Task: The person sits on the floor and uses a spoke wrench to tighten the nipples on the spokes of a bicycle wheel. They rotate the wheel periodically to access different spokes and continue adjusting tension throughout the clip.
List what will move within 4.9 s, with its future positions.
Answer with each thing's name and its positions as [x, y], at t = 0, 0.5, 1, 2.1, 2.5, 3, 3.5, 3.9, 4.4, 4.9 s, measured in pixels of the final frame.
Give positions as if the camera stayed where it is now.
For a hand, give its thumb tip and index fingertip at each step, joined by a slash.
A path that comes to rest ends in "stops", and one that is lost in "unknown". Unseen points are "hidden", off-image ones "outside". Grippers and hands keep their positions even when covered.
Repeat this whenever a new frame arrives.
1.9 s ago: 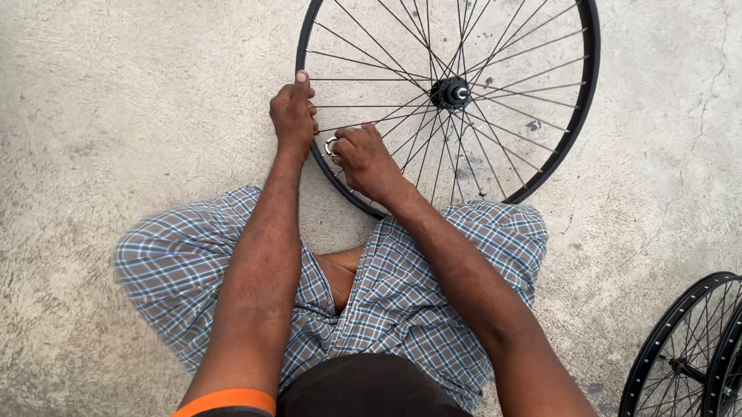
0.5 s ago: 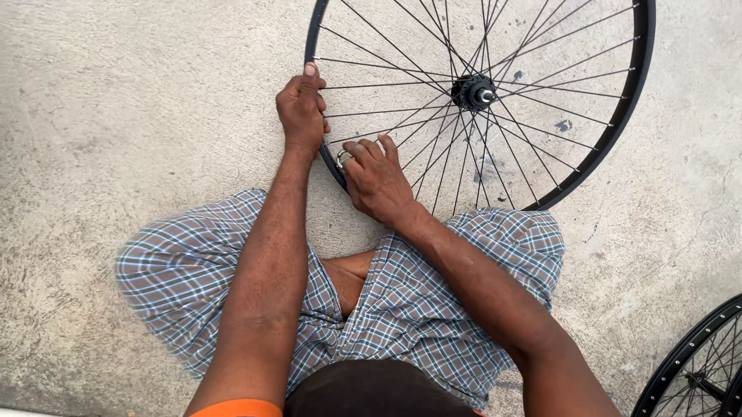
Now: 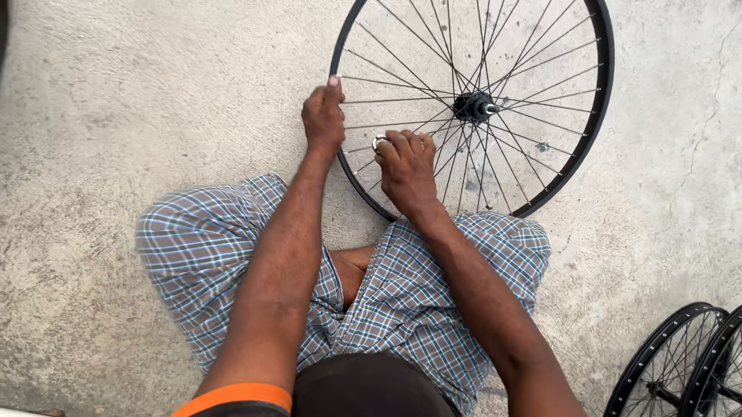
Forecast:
round metal spoke wrench: [380, 144] [366, 161] [354, 161] [377, 138] [359, 160] [357, 159] [369, 147] [354, 152] [354, 158] [365, 167]
left hand: [333, 69]/[345, 96] [336, 61]/[342, 94] [339, 58]/[340, 94] [339, 49]/[343, 81] [341, 61]/[342, 94] [341, 58]/[343, 88] [338, 72]/[343, 99] [345, 64]/[343, 94] [338, 51]/[344, 84] [339, 72]/[344, 99]
right hand: [380, 159]/[379, 152] [366, 158]/[363, 158] [362, 170]/[359, 164] [374, 154]/[374, 145] [357, 155]/[357, 154] [363, 169]/[358, 158] [375, 147]/[370, 144] [355, 156]/[353, 152] [357, 157]/[358, 143] [365, 170]/[367, 162]

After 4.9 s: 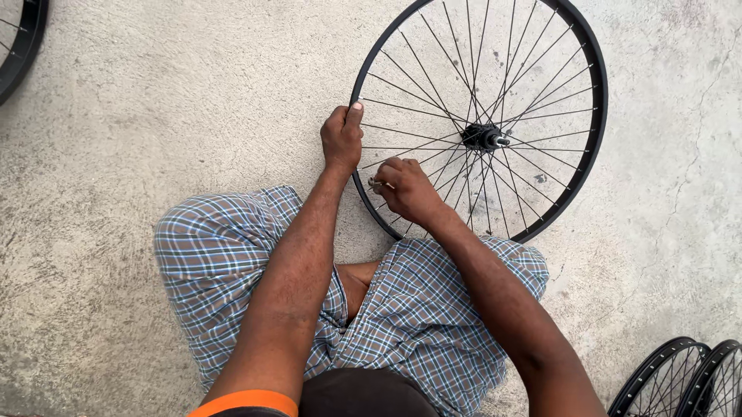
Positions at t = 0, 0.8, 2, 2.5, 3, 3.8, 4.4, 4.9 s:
round metal spoke wrench: [377, 185] [365, 167] [363, 171] [391, 165] [367, 173] [366, 174] [374, 181] [370, 182]
left hand: [360, 94]/[361, 119] [365, 84]/[363, 110] [371, 76]/[366, 99] [369, 92]/[360, 123] [363, 76]/[360, 107] [364, 77]/[361, 107] [364, 86]/[363, 111] [364, 86]/[362, 111]
right hand: [376, 188]/[378, 180] [370, 178]/[364, 165] [366, 169]/[364, 162] [402, 176]/[393, 169] [373, 183]/[371, 176] [372, 180]/[370, 177] [374, 175]/[372, 172] [373, 187]/[372, 178]

